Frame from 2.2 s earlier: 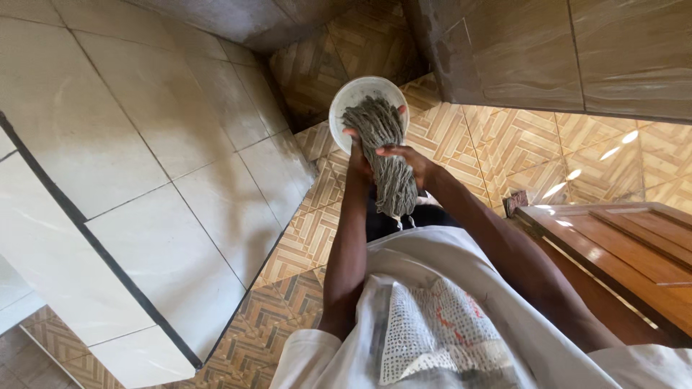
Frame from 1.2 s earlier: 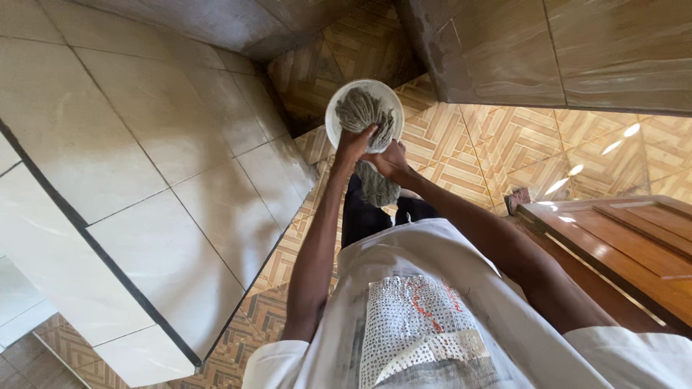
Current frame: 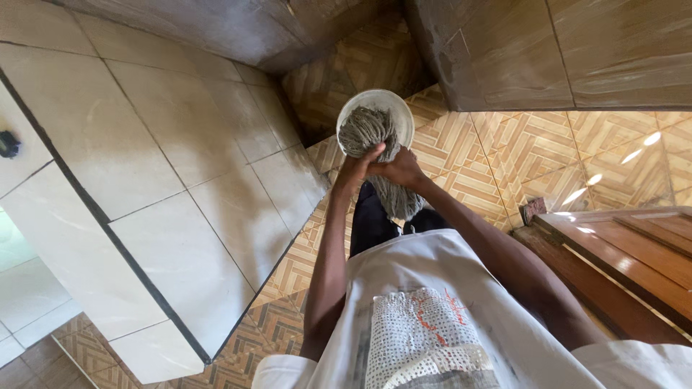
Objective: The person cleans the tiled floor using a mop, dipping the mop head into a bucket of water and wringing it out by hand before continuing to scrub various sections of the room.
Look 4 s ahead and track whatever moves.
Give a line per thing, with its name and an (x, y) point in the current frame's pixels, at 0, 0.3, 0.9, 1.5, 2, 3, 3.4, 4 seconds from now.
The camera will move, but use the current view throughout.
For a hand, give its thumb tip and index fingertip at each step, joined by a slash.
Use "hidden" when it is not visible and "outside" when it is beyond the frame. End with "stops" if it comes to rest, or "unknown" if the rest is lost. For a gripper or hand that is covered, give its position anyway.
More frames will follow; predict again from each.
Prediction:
grey string mop with wooden handle: (383, 155) (380, 155) (374, 155) (372, 157) (368, 156) (391, 162) (395, 168) (388, 157)
left hand: (374, 147)/(376, 140) (331, 141)/(372, 103) (362, 109)/(366, 118) (372, 117)/(359, 122) (366, 114)/(354, 118) (332, 128)/(375, 108) (379, 106)/(384, 122) (381, 106)/(383, 124)
right hand: (368, 173)/(373, 160) (368, 167)/(366, 163) (351, 157)/(386, 128) (359, 155)/(370, 162) (357, 157)/(385, 119) (391, 177)/(396, 142) (379, 169)/(395, 139) (366, 157)/(383, 152)

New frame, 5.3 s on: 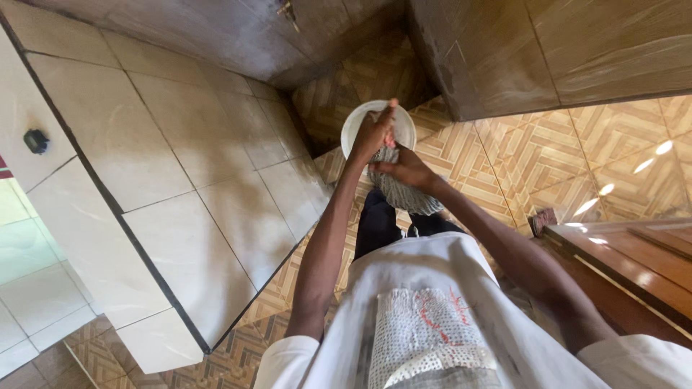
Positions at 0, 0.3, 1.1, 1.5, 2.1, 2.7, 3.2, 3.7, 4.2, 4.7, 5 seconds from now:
grey string mop with wooden handle: (394, 168) (392, 170) (477, 194) (539, 369) outside outside outside outside outside outside outside
left hand: (390, 105)/(391, 132) (373, 106)/(376, 137) (442, 187)/(453, 186) (469, 301)/(476, 293) outside outside outside outside outside outside outside
right hand: (372, 167)/(386, 154) (365, 166)/(385, 148) (463, 231)/(513, 221) outside outside outside outside outside outside outside outside

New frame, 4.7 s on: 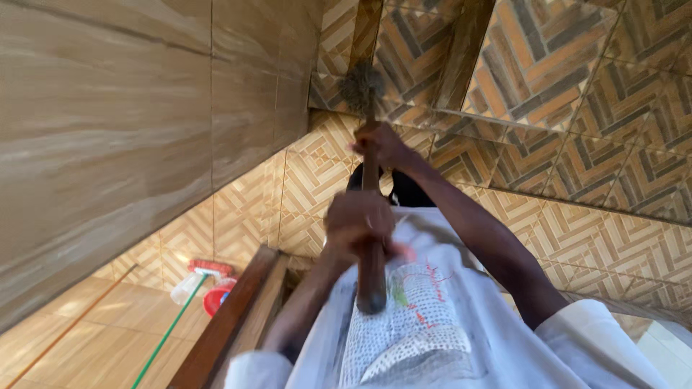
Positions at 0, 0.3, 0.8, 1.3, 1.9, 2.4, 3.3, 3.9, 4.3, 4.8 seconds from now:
grey string mop with wooden handle: (370, 168) (385, 169) (342, 160) (308, 146) (338, 144) (306, 131) (524, 136) (443, 167) (421, 160) (446, 99)
left hand: (421, 258)/(394, 238) (391, 237)/(386, 227) (281, 211)/(294, 236) (224, 249)/(237, 240) (231, 167)/(250, 184) (200, 163)/(215, 178) (504, 114)/(500, 136) (437, 248)/(433, 266) (445, 273)/(430, 280) (471, 181)/(457, 182)
right hand: (351, 149)/(367, 149) (380, 160)/(385, 155) (337, 168)/(339, 164) (304, 160)/(304, 156) (343, 145)/(345, 144) (301, 130)/(306, 133) (500, 146)/(501, 138) (407, 168)/(408, 164) (393, 158)/(397, 153) (440, 114)/(439, 87)

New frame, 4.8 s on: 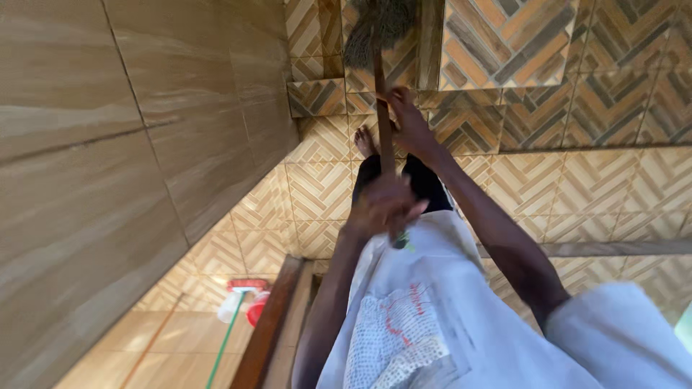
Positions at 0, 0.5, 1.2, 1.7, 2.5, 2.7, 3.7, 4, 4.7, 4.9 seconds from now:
grey string mop with wooden handle: (383, 113) (435, 139) (403, 237) (392, 213) (361, 80) (367, 145) (362, 57) (368, 54) (393, 200) (397, 184)
left hand: (419, 200)/(405, 204) (452, 185)/(457, 182) (418, 299)/(417, 291) (395, 291)/(396, 287) (380, 170)/(385, 155) (365, 252)/(367, 250) (371, 120)/(374, 108) (366, 99)/(372, 83) (380, 288)/(393, 269) (386, 256)/(399, 241)
right hand: (390, 122)/(381, 96) (466, 251)/(491, 232) (431, 376)/(441, 364) (402, 355)/(413, 339) (367, 215)/(380, 200) (365, 306)/(374, 291) (360, 156)/(366, 147) (370, 151)/(373, 142) (389, 349)/(389, 333) (391, 322)/(391, 309)

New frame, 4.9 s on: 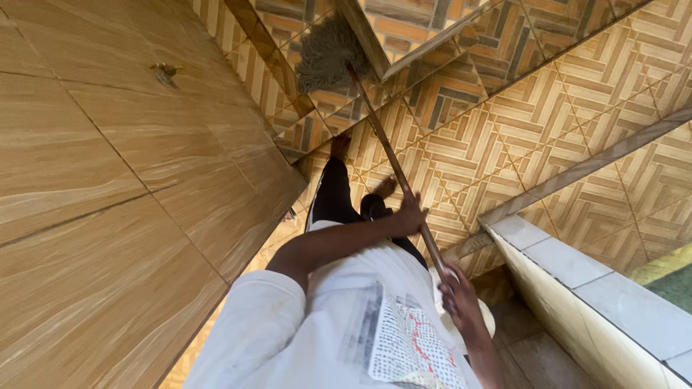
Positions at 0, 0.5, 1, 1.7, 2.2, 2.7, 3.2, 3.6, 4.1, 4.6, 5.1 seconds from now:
grey string mop with wooden handle: (387, 149) (314, 49) (330, 63) (356, 53) (291, 2) (322, 60) outside outside outside outside outside
left hand: (420, 227)/(425, 206) (342, 115)/(347, 92) (396, 173)/(416, 164) (420, 160)/(431, 150) (356, 109)/(353, 69) (389, 170)/(410, 171) (309, 83)/(314, 81) outside (403, 153)/(406, 163) outside outside
right hand: (445, 270)/(440, 261) (357, 134)/(361, 129) (405, 180)/(410, 171) (423, 151)/(427, 141) (350, 89)/(352, 77) (412, 204)/(414, 194) (296, 66)/(302, 46) outside (390, 110)/(402, 104) outside outside

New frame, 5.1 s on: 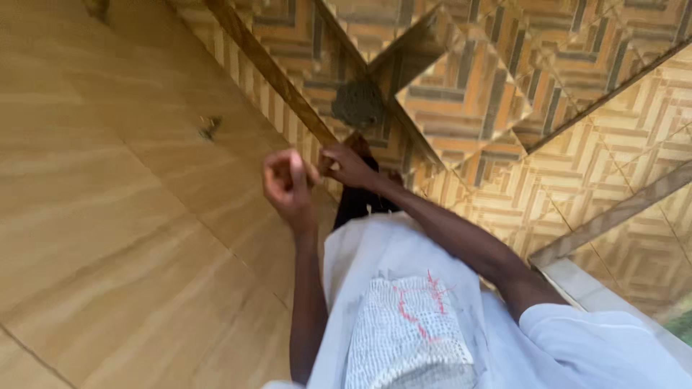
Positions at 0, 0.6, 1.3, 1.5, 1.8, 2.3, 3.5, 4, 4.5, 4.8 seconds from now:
grey string mop with wooden handle: (335, 146) (285, 128) (383, 47) (413, 24) (380, 36) (292, 120) (278, 54) outside outside (317, 29)
left hand: (297, 159)/(291, 154) (150, 157)/(184, 165) (276, 46)/(294, 55) (300, 53)/(318, 60) (258, 79)/(281, 87) (224, 195)/(249, 198) (336, 105)/(341, 113) outside/(166, 29) outside (374, 80)/(371, 73)
right hand: (320, 172)/(322, 163) (284, 150)/(296, 147) (373, 83)/(373, 81) (386, 78)/(386, 72) (361, 97)/(360, 94) (306, 165)/(308, 158) (308, 83)/(310, 89) (249, 50)/(257, 33) (336, 0)/(339, 16) (379, 66)/(384, 61)

